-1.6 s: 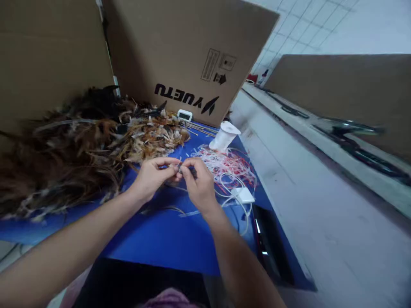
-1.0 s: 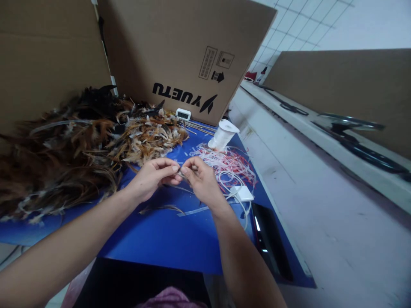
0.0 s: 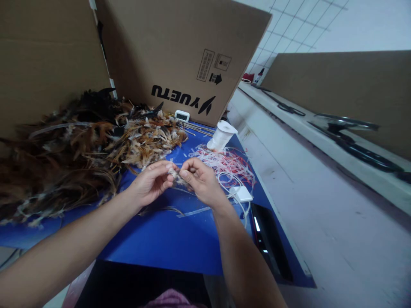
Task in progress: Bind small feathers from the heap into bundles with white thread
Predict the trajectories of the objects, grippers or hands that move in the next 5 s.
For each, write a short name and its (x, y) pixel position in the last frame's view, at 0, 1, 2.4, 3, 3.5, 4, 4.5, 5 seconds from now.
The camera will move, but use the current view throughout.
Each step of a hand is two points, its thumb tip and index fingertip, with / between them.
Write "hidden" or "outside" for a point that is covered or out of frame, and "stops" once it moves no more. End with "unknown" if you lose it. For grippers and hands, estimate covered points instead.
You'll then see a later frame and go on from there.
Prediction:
left hand: (174, 167)/(174, 167) (177, 167)/(175, 167) (180, 178)/(173, 173) (179, 173)/(177, 167) stops

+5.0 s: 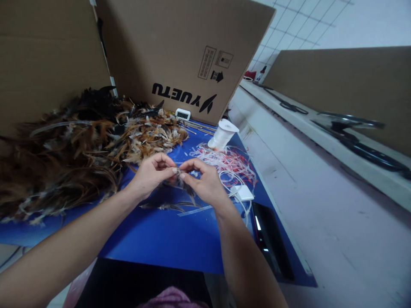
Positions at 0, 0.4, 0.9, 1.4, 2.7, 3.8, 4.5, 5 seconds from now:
small bunch of brown feathers: (179, 178) (180, 183) (174, 184) (175, 184) (177, 185) (177, 177) (180, 175) (174, 168)
left hand: (181, 171)/(173, 167) (180, 170)/(171, 167) (177, 170)/(171, 167) (177, 171)/(172, 168) (175, 172)/(171, 169) (173, 164)/(165, 160) (177, 166)/(178, 161) (173, 159)/(171, 162)
right hand: (181, 174)/(180, 169) (181, 172)/(180, 169) (178, 171)/(181, 166) (180, 171)/(186, 166) (179, 172)/(190, 165) (185, 169)/(197, 163) (185, 168)/(195, 164) (193, 159)/(192, 159)

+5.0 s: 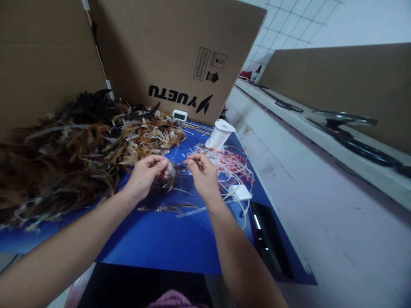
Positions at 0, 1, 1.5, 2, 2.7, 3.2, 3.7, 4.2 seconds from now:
small bunch of brown feathers: (170, 170) (172, 165) (178, 162) (184, 164) (180, 155) (162, 148) (162, 151) (165, 152)
left hand: (169, 161)/(167, 164) (167, 162)/(162, 158) (174, 167)/(167, 165) (175, 166)/(176, 175) (172, 164)/(168, 168) (157, 150)/(160, 155) (158, 152)/(161, 157) (164, 157)/(163, 160)
right hand: (189, 160)/(188, 160) (183, 165)/(178, 162) (172, 171)/(175, 165) (178, 167)/(179, 169) (190, 163)/(191, 156) (155, 231)/(135, 247) unknown

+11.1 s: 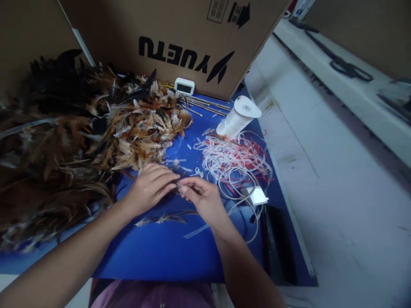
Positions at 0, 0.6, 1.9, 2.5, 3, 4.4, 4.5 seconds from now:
small bunch of brown feathers: (179, 185) (180, 183) (166, 162) (174, 170) (178, 179) (165, 158) (164, 157)
slender brown feather: (168, 218) (168, 218) (163, 216) (177, 188) hidden hidden hidden
left hand: (174, 186)/(180, 178) (171, 184)/(175, 184) (159, 169)/(160, 171) (165, 177)/(166, 180) (170, 185)/(175, 185) (152, 165)/(154, 167) (152, 164)/(154, 166)
right hand: (182, 187)/(180, 183) (182, 190)/(181, 177) (166, 213)/(168, 218) (186, 188)/(181, 191) (183, 190)/(178, 191) (150, 226)/(154, 219) (153, 225)/(157, 216)

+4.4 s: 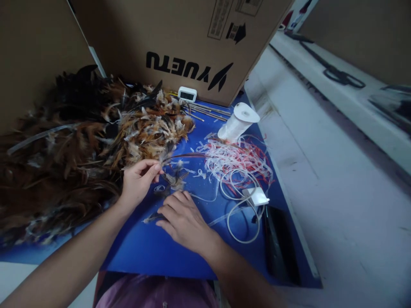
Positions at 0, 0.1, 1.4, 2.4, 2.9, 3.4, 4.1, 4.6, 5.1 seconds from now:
small bunch of brown feathers: (170, 159) (169, 158) (176, 169) (183, 181) (183, 182) (187, 179) (160, 158) (160, 159) (157, 155)
slender brown feather: (154, 217) (155, 217) (177, 198) hidden hidden hidden hidden hidden hidden
left hand: (159, 165)/(160, 167) (159, 165)/(160, 167) (166, 173)/(168, 175) (169, 186)/(175, 182) (170, 188)/(179, 184) (170, 180)/(173, 181) (152, 162)/(149, 167) stops
right hand: (156, 223)/(160, 216) (159, 222)/(162, 213) (183, 196)/(179, 201) (195, 188)/(191, 192) (194, 189)/(191, 193) (221, 191)/(223, 183) (197, 180)/(189, 179) (186, 163)/(177, 161) (181, 160)/(179, 163)

